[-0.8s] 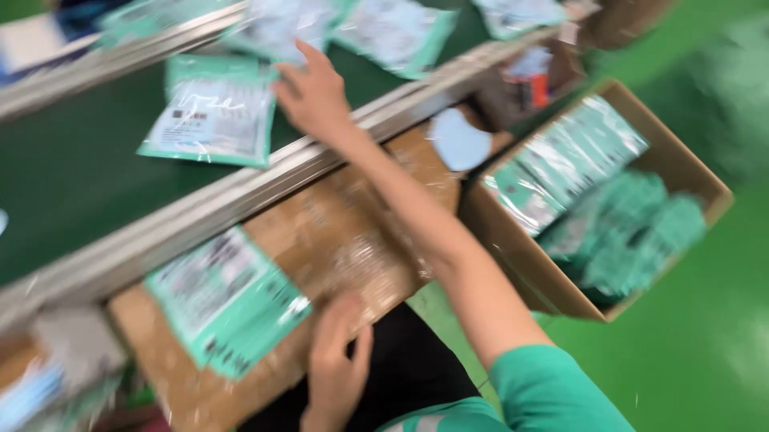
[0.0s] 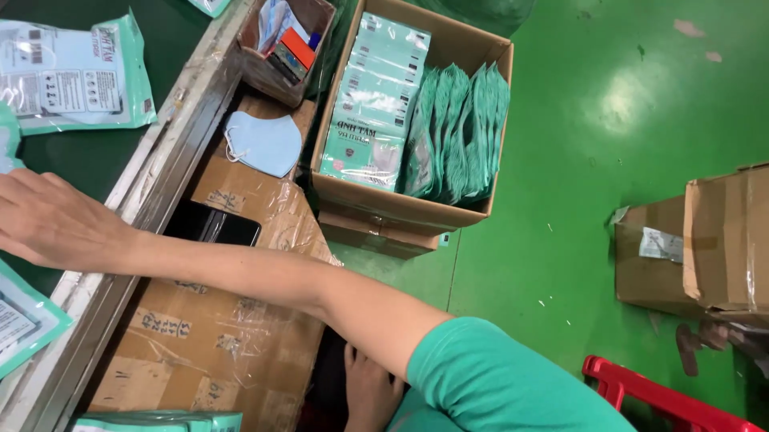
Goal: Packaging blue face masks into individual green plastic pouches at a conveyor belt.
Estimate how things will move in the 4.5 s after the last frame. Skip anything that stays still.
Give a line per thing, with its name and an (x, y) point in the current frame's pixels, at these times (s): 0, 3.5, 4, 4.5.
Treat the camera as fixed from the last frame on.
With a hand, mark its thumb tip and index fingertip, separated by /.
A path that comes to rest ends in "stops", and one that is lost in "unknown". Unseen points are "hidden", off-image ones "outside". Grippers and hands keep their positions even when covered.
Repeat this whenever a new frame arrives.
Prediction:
green pouch filled with masks: (22, 318) hidden (82, 183) (11, 199)

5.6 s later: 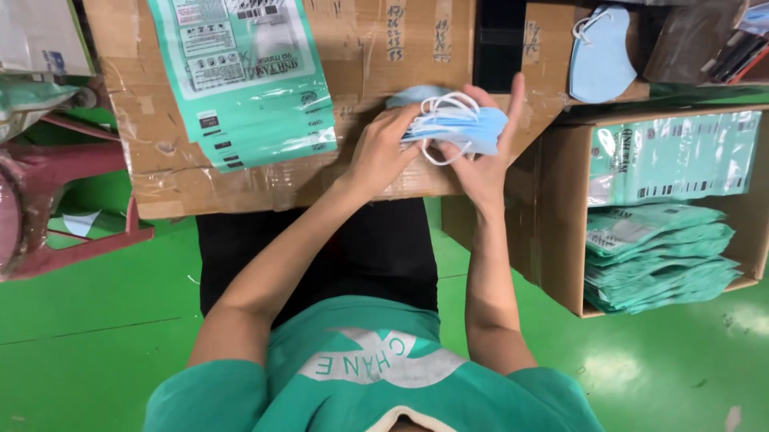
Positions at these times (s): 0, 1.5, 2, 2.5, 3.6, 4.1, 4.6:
first stack of blue face masks: (454, 124) (450, 116) (320, 115) (347, 119) (296, 15) (334, 100) (333, 171)
green plastic pouch: (238, 54) (244, 74) (233, 68) (275, 34) outside (328, 99) (325, 156)
left hand: (428, 151)/(422, 102) (262, 111)/(265, 96) (264, 102)/(260, 104) (324, 148)/(326, 134) (356, 178)/(364, 178) (281, 118)/(290, 88) (268, 132)/(261, 114)
right hand: (433, 142)/(520, 77) (465, 133)/(488, 109) (337, 101)/(341, 76) (359, 105)/(371, 89) (335, 97)/(330, 80) (399, 109)/(444, 68) (407, 107)/(408, 113)

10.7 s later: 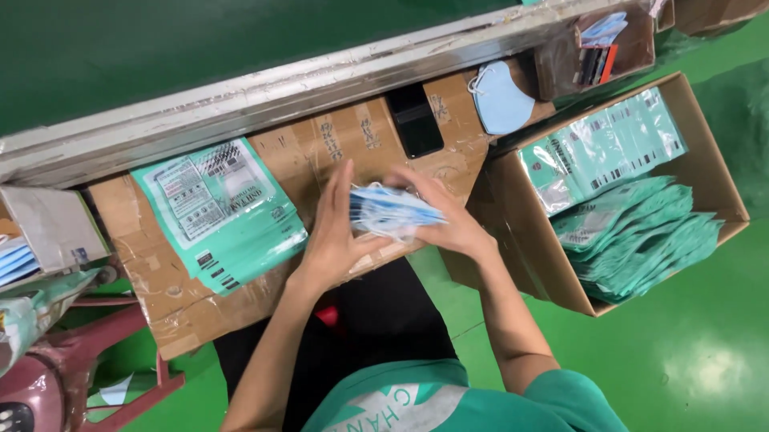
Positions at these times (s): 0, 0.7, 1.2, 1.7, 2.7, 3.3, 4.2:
second stack of blue face masks: (392, 212) (385, 205) (393, 201) (413, 190) (249, 237) (291, 228) (290, 162)
green plastic pouch: (216, 204) (216, 204) (216, 204) (216, 204) (129, 229) (81, 242) (246, 181)
left hand: (390, 244)/(346, 164) (386, 225)/(362, 178) (395, 232)/(354, 176) (344, 232)/(341, 214) (225, 233)/(213, 212) (275, 232)/(270, 227) (324, 237)/(325, 228)
right hand: (395, 231)/(394, 176) (378, 230)/(412, 153) (384, 229)/(419, 159) (427, 192)/(430, 170) (260, 222)/(258, 202) (296, 218)/(303, 196) (321, 216)/(314, 212)

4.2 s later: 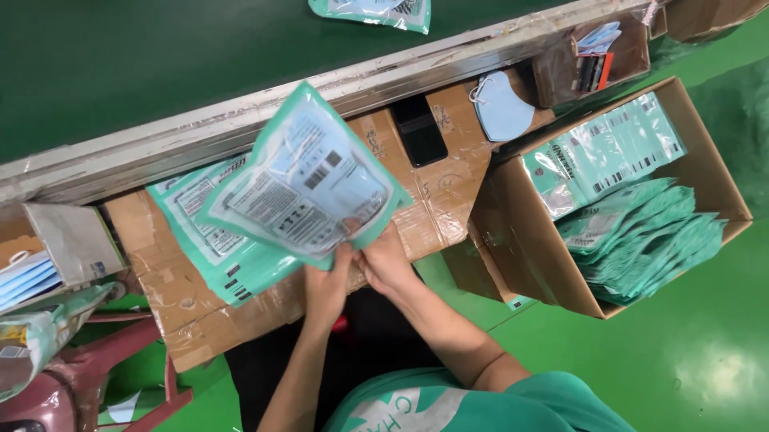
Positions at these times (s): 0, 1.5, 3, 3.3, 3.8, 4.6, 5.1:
second stack of blue face masks: (318, 174) (344, 283) hidden hidden hidden hidden hidden
green plastic pouch: (306, 180) (337, 280) hidden hidden hidden hidden hidden
green plastic pouch: (204, 222) (204, 222) (233, 213) (232, 216) stops
stack of empty green pouches: (219, 234) (219, 234) (230, 228) (229, 230) (232, 223) stops
left hand: (350, 245)/(350, 236) (308, 273)/(307, 265) (194, 233)/(182, 219) (198, 237)/(162, 220) unknown
right hand: (348, 224)/(341, 220) (362, 233)/(365, 230) (300, 191)/(298, 175) (307, 188)/(299, 176) (322, 188)/(304, 177) (379, 198)/(379, 169) (389, 221)/(414, 151)

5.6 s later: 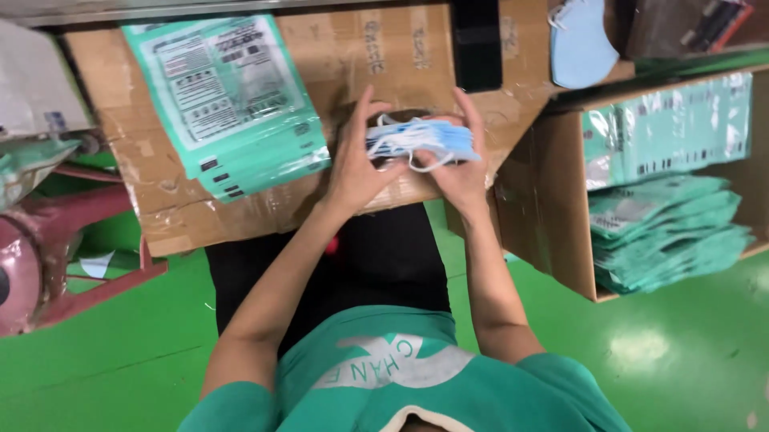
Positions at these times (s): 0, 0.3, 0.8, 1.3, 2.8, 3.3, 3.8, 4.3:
third stack of blue face masks: (421, 140) (421, 129) (438, 97) (305, 152) (312, 104) (310, 173) (338, 203) (333, 206)
green plastic pouch: (226, 94) (226, 94) (235, 88) (225, 95) (321, 105) (313, 172) (335, 196) (320, 198)
left hand: (411, 162)/(370, 86) (404, 148)/(378, 96) (247, 141)/(247, 128) (266, 149)/(257, 134) (376, 219)/(377, 197) (269, 178)/(262, 169) (296, 189)/(294, 186) (306, 187)/(300, 178)
right hand: (409, 155)/(460, 88) (433, 146)/(450, 100) (459, 110)/(468, 86) (318, 140)/(318, 110) (371, 139)/(372, 115) (391, 146)/(412, 106) (378, 162)/(383, 159) (350, 177)/(358, 171)

